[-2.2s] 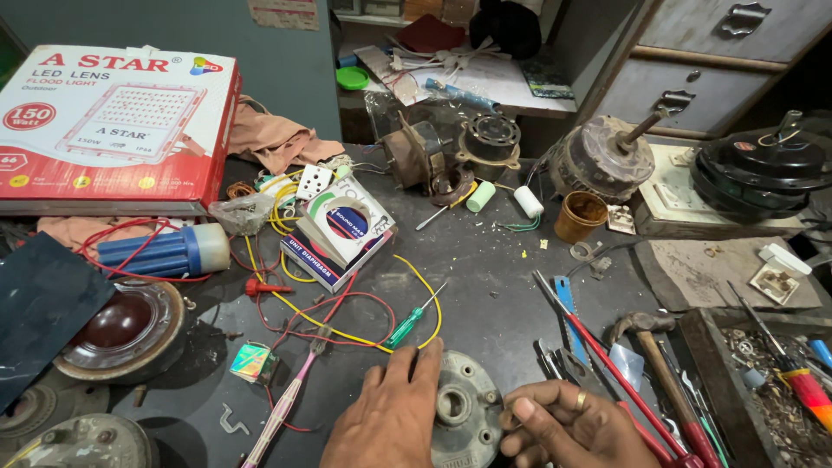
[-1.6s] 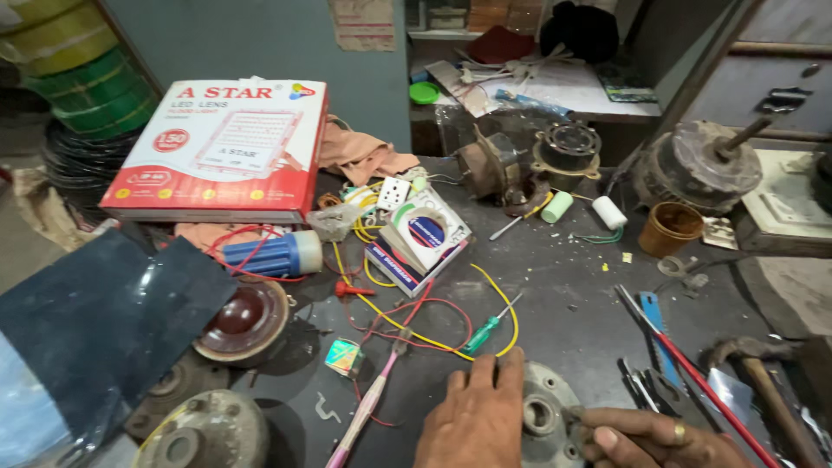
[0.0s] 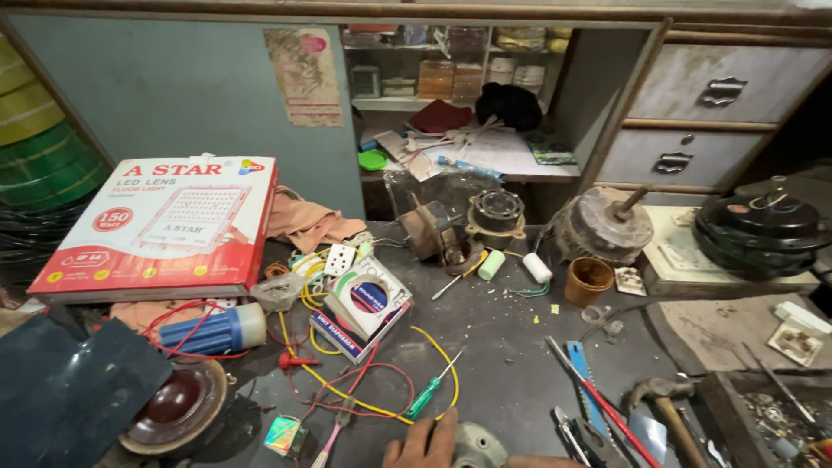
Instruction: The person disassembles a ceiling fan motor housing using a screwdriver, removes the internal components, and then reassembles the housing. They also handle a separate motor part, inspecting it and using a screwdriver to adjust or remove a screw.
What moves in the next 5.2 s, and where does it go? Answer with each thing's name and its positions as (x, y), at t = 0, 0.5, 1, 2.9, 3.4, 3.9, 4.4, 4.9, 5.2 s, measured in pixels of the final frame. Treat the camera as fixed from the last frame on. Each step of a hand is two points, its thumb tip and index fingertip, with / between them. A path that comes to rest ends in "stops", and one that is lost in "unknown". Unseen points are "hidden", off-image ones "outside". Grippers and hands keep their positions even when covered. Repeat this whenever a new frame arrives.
round metal speaker driver with dark red dome: (172, 400) (172, 400) (172, 400) (172, 400) (163, 411) (181, 403) (199, 400) (217, 396) (110, 430)
left hand: (447, 442)/(448, 412) (441, 444)/(446, 409) (207, 434)/(201, 426) outside (214, 458)/(108, 386) (223, 431)/(182, 358) (214, 388)/(210, 377) (217, 399)/(219, 379) (217, 379)/(203, 377)

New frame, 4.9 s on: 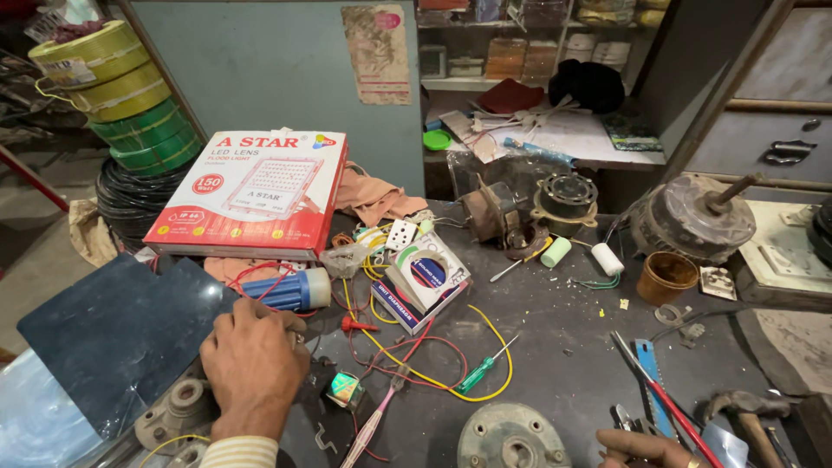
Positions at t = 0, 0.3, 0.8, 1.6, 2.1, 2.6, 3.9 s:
round metal speaker driver with dark red dome: (294, 343) (209, 359) (265, 351) stops
small metal bolt: hidden hidden (523, 418) (553, 421) (578, 444) outside hidden
left hand: (294, 345)/(296, 328) (294, 328)/(282, 324) (501, 412)/(524, 417) (538, 410)/(552, 439) (562, 428)/(575, 454) outside/(486, 378) outside/(500, 398)
right hand: (616, 467)/(614, 437) (611, 457)/(615, 433) outside/(634, 415) (612, 454)/(618, 416) outside/(588, 439) outside outside

